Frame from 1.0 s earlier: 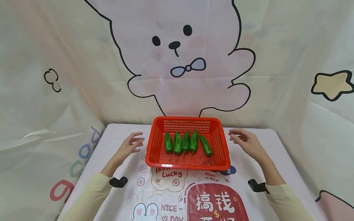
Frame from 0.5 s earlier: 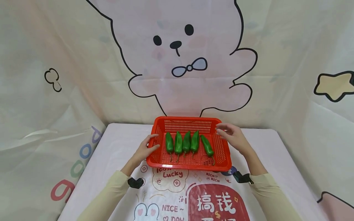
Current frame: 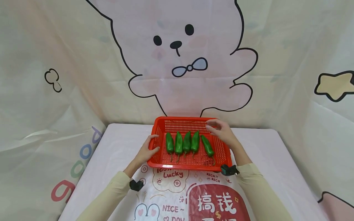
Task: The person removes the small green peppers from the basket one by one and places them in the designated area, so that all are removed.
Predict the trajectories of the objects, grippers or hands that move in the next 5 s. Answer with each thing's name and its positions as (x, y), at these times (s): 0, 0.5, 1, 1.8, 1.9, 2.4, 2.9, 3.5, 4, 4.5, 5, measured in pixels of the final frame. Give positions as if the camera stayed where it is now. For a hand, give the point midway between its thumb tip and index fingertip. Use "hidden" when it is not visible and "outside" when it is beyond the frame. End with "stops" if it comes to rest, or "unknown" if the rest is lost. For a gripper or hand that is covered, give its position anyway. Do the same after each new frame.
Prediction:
small green pepper: (195, 142) (195, 142) (195, 142) (195, 142) (195, 142) (195, 144) (195, 144) (195, 145) (197, 145) (196, 142) (195, 133)
right hand: (209, 126) (202, 126) (199, 127) (198, 131) (198, 132) (195, 135) (194, 136) (193, 137) (193, 137) (193, 132) (196, 122)

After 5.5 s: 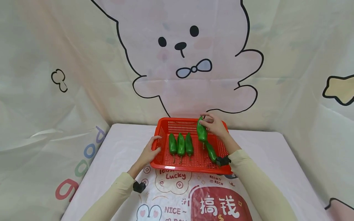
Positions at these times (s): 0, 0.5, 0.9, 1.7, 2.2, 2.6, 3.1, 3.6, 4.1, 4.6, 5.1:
small green pepper: (202, 130) (207, 129) (212, 133) (230, 142) (242, 143) (246, 145) (243, 145) (239, 146) stops
right hand: (203, 118) (208, 117) (214, 123) (235, 132) (248, 134) (252, 136) (247, 137) (242, 138) (240, 138) (240, 139) (242, 140)

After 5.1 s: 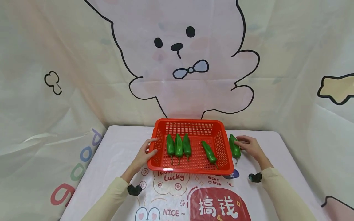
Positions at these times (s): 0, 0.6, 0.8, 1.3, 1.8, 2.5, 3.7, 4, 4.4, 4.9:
right hand: (239, 140) (249, 138) (249, 136) (244, 131) (233, 126) (215, 119) (188, 125) (186, 127) (185, 132) (186, 136)

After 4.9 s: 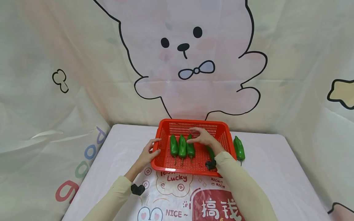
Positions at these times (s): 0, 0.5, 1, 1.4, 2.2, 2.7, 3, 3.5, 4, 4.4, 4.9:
small green pepper: (190, 147) (191, 147) (190, 148) (190, 148) (191, 148) (190, 147) (190, 144) (193, 134) (197, 133) (202, 131) (213, 132)
right hand: (190, 136) (190, 139) (190, 141) (190, 141) (191, 140) (192, 139) (193, 135) (196, 125) (200, 123) (206, 120) (217, 121)

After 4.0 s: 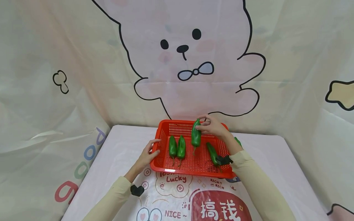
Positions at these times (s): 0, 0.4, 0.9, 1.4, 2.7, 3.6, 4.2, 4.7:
small green pepper: (196, 134) (202, 132) (212, 133) (221, 138) (245, 145) (253, 152) (250, 151) (248, 150)
right hand: (199, 124) (205, 121) (216, 122) (224, 126) (249, 136) (257, 143) (252, 143) (251, 143)

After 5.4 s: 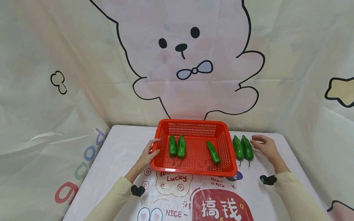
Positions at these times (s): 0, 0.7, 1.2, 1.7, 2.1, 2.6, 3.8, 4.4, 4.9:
right hand: (255, 139) (259, 136) (249, 137) (238, 133) (227, 125) (211, 124) (193, 127) (185, 130) (184, 137)

